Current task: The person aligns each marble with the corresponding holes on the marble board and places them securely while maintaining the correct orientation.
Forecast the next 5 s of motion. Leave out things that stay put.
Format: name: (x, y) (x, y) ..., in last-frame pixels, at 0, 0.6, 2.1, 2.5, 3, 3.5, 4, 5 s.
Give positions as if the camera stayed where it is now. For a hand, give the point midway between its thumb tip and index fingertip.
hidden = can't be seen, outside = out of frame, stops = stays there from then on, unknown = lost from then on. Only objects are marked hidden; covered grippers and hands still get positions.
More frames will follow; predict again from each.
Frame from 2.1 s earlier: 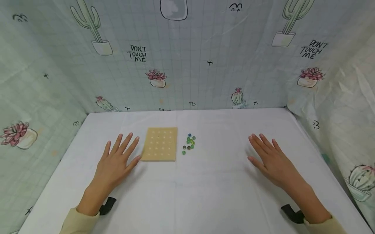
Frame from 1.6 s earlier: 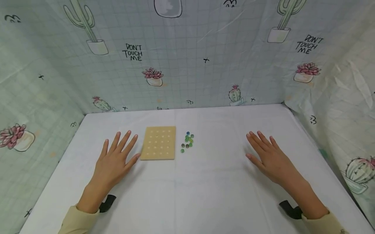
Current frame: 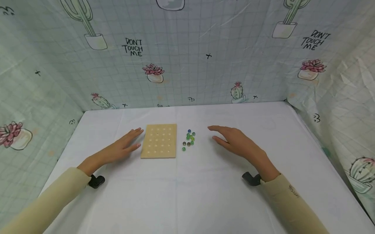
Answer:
green glass marble: (193, 134) (193, 134) (193, 133) (190, 131) (187, 129) (181, 127) (176, 126) (156, 124)
right hand: (210, 135) (195, 132) (192, 133) (190, 131) (186, 130) (180, 128) (175, 127) (154, 124)

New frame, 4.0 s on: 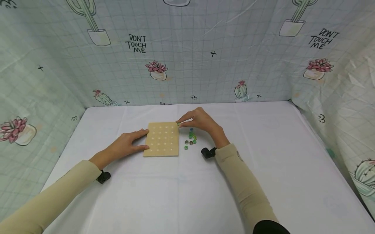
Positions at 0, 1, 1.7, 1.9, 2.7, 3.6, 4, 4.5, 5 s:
green glass marble: (179, 124) (159, 122) (154, 125) stops
right hand: (178, 126) (157, 123) (151, 125) (150, 125) (153, 125) (185, 131) (189, 131) stops

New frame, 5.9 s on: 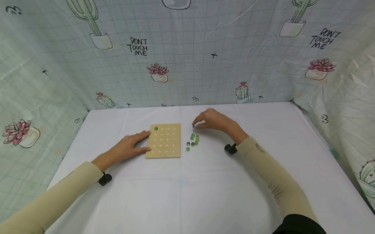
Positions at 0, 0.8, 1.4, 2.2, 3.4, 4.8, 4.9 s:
blue glass marble: (194, 126) (188, 121) (182, 120) (170, 122) (162, 125) stops
right hand: (193, 128) (186, 123) (181, 122) (169, 123) (160, 125) stops

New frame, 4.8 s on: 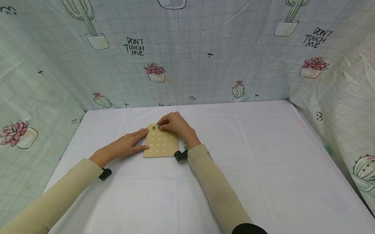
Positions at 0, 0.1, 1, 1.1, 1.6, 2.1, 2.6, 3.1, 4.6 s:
right hand: (157, 127) (158, 126) (179, 128) (181, 129) (191, 135) (195, 137) (194, 138) (193, 138) (190, 134)

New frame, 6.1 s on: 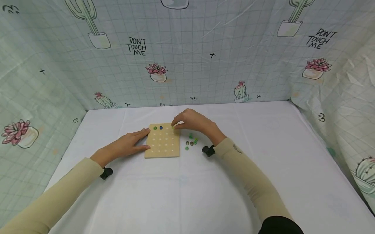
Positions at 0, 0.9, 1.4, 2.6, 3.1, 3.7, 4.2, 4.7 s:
yellow glass marble: (173, 127) (166, 124) (166, 124) (167, 127) stops
right hand: (172, 129) (164, 126) (164, 123) (170, 126) (188, 127) (198, 134) (196, 138) (195, 140)

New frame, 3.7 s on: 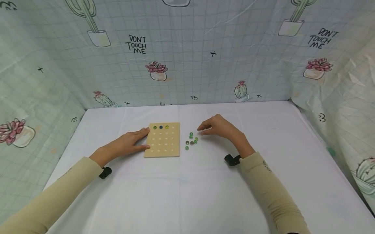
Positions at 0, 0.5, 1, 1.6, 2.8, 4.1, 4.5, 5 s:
yellow-green glass marble: (196, 138) (196, 138) (196, 138) (195, 138) (194, 133) (186, 126) (180, 124) (173, 122)
right hand: (198, 134) (196, 138) (195, 139) (195, 140) (193, 135) (184, 127) (178, 125) (171, 123)

